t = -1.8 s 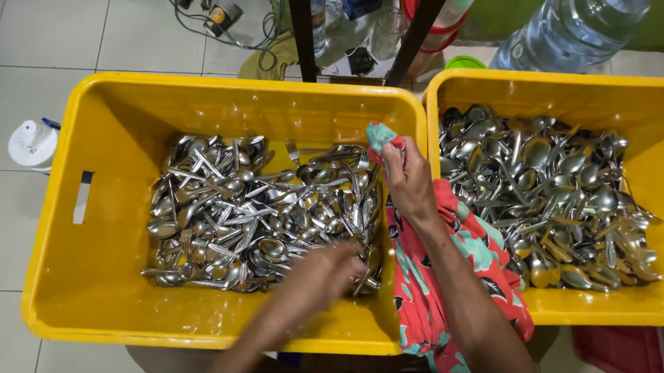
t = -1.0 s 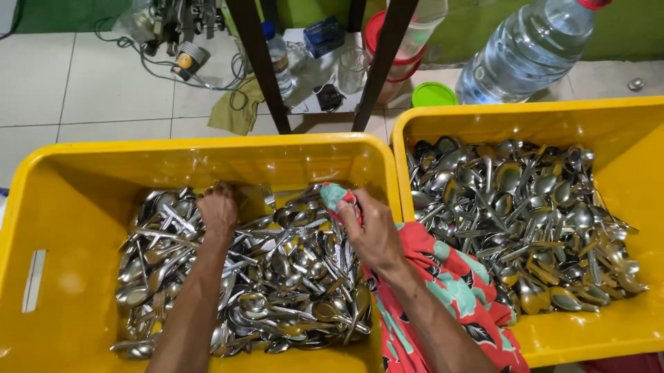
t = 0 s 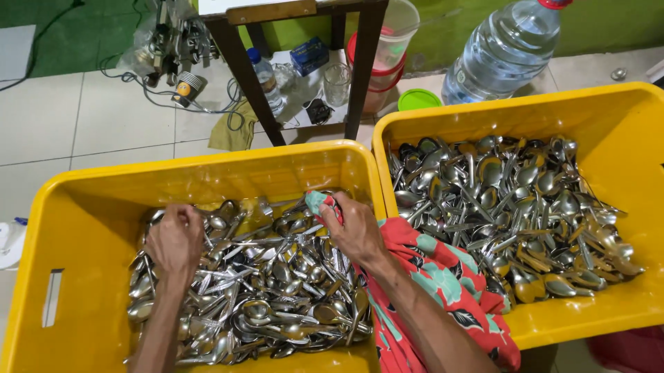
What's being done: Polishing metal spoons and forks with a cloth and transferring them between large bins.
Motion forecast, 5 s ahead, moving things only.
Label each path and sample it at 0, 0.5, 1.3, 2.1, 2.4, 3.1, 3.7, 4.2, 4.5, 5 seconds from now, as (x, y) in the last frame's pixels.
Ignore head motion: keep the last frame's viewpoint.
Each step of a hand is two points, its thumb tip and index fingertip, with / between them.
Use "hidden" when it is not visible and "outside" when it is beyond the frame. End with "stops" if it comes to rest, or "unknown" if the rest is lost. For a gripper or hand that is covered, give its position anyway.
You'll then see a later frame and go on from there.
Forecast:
red and teal floral cloth: (431, 285) (430, 294) (431, 293) (429, 291) (431, 290) (428, 295) (430, 296) (426, 292) (431, 295) (426, 307)
metal spoon: hidden hidden (270, 213) (304, 226) (306, 227) (302, 233) (300, 231) (299, 222) (300, 224) (289, 218)
left hand: (192, 210)/(189, 216) (241, 255)/(237, 239) (257, 234)/(270, 241) (292, 242)/(303, 251) (295, 244)/(305, 256) (295, 246)/(304, 257) (292, 245)/(301, 257) (291, 236)/(301, 248) (290, 239)/(300, 252) (278, 239)/(290, 245)
right hand: (322, 210)/(327, 211) (322, 205)/(325, 207) (322, 204)/(327, 194) (320, 200)/(321, 201) (326, 199)/(326, 200) (313, 214)/(310, 215) (308, 212)/(311, 211) (298, 213)/(306, 212) (305, 211)/(310, 215) (325, 193)/(322, 184)

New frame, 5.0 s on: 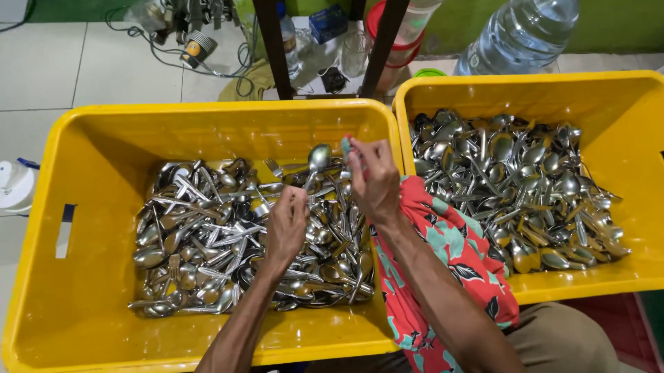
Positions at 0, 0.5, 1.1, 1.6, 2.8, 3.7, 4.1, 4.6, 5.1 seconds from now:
metal spoon: (311, 176) (318, 178) (321, 190) (323, 181) (260, 173) (316, 177) (322, 181) (309, 171) (316, 183)
left hand: (299, 195)/(309, 203) (304, 197)/(312, 208) (311, 206)/(313, 214) (303, 189)/(293, 185) (281, 180)/(288, 181) (308, 202)/(314, 206) (313, 206)/(319, 213) (306, 205)/(299, 191) (307, 214)/(304, 199)
right hand: (353, 149)/(350, 141) (325, 167)/(322, 167) (341, 158)/(341, 164) (353, 149)/(349, 151) (316, 211)/(310, 201) (325, 159)/(324, 157) (348, 150)/(342, 148) (308, 193)/(301, 190) (338, 157)/(328, 152)

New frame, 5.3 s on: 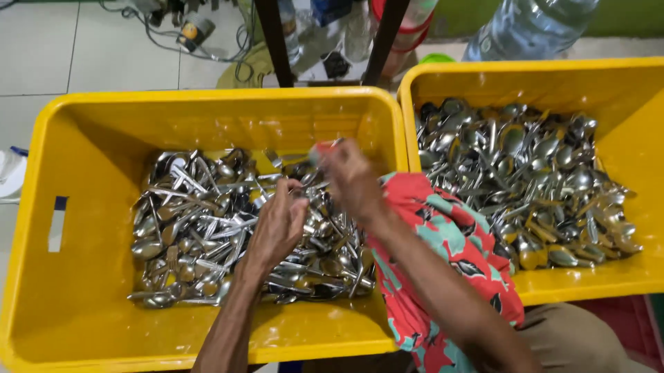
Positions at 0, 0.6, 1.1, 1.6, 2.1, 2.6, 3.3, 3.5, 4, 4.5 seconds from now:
red and teal floral cloth: (444, 257) (446, 260) (435, 257) (429, 253) (433, 259) (432, 261) (441, 261) stops
metal spoon: (309, 184) (307, 184) (315, 167) (287, 211) (294, 203) (279, 200) (336, 139) (294, 172) (247, 184) (308, 176)
left hand: (301, 204)/(303, 190) (288, 199)/(296, 197) (285, 184)/(291, 186) (271, 192)/(274, 202) (288, 179)/(291, 197) (264, 178)/(267, 187) (338, 219)/(344, 213) (296, 179)/(314, 176) (237, 171)/(262, 166) (299, 193)/(317, 196)
right hand: (329, 167)/(319, 154) (313, 192)/(306, 185) (335, 180)/(328, 174) (332, 167)/(324, 165) (304, 202)/(301, 209) (300, 211)/(306, 226) (342, 155)/(334, 172) (308, 187)/(304, 203) (300, 201)/(303, 217) (311, 174)/(314, 168)

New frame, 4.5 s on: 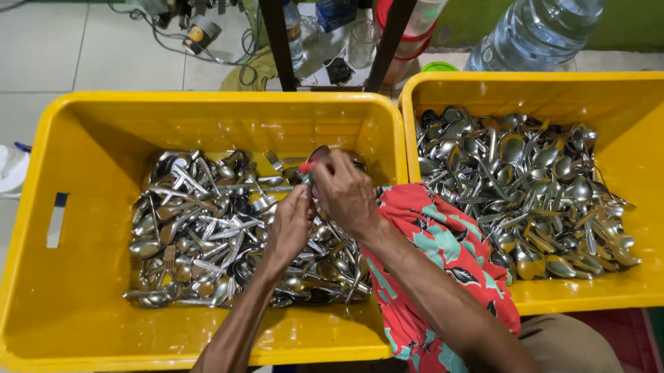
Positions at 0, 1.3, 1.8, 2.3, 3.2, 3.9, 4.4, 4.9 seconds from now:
red and teal floral cloth: (441, 264) (436, 260) (441, 262) (440, 269) (429, 254) (423, 254) (423, 255) (430, 258)
metal spoon: (311, 178) (312, 213) (286, 208) (447, 135) hidden hidden hidden hidden
left hand: (302, 195)/(320, 198) (296, 175)/(303, 158) (241, 172)/(264, 167) (383, 112)/(388, 76) (305, 184)/(297, 179) (270, 167)/(274, 179) (280, 167)/(285, 181) (251, 160)/(258, 166)
right hand: (315, 176)/(318, 171) (311, 192)/(313, 192) (304, 197)/(301, 204) (332, 192)/(322, 185) (343, 149)/(344, 141) (328, 178)/(329, 167) (301, 200)/(299, 199) (307, 208)/(308, 215)

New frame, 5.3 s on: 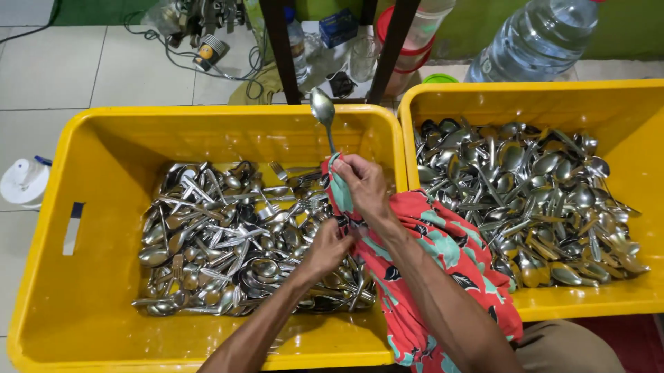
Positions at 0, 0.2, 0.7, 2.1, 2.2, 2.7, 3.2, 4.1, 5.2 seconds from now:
metal spoon: (329, 135) (330, 137) (337, 135) (320, 177) (320, 177) (320, 189) (319, 188) (321, 189) (322, 176)
left hand: (364, 235)/(354, 240) (356, 224)/(351, 248) (356, 240)/(352, 219) (304, 196)/(318, 207) (304, 195)/(319, 207) (305, 201)/(318, 215) (308, 204)/(317, 212) (314, 201)/(325, 206) (315, 195)/(330, 201)
right hand: (336, 164)/(331, 169) (339, 164)/(334, 171) (350, 155)/(342, 167) (309, 183)/(309, 179) (315, 172)/(313, 171) (340, 155)/(336, 157) (325, 168)/(324, 170) (334, 168)/(336, 174) (326, 178)/(333, 176)

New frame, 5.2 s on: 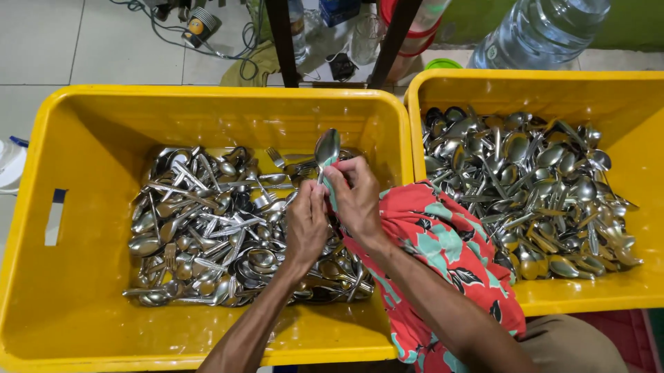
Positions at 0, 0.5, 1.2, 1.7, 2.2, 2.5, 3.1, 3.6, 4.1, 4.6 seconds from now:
metal spoon: (323, 168) (321, 181) (308, 176) (305, 167) (313, 169) (321, 169) (337, 161) (338, 162) (283, 184) (244, 164)
left hand: (315, 187)/(330, 194) (311, 196)/(318, 207) (297, 195)/(305, 204) (308, 184)/(319, 188) (319, 185)/(320, 179) (325, 193)/(321, 184) (343, 202)/(344, 207) (339, 190)/(337, 194) (266, 165)/(284, 163) (247, 172)/(263, 165)
right hand: (327, 170)/(333, 168) (347, 152)/(345, 145) (353, 151)/(349, 153) (320, 178)/(317, 161) (345, 164)/(336, 170) (337, 171)/(327, 172) (328, 163)/(335, 172) (331, 167)/(336, 175) (307, 201)/(314, 216) (328, 181)/(319, 182)

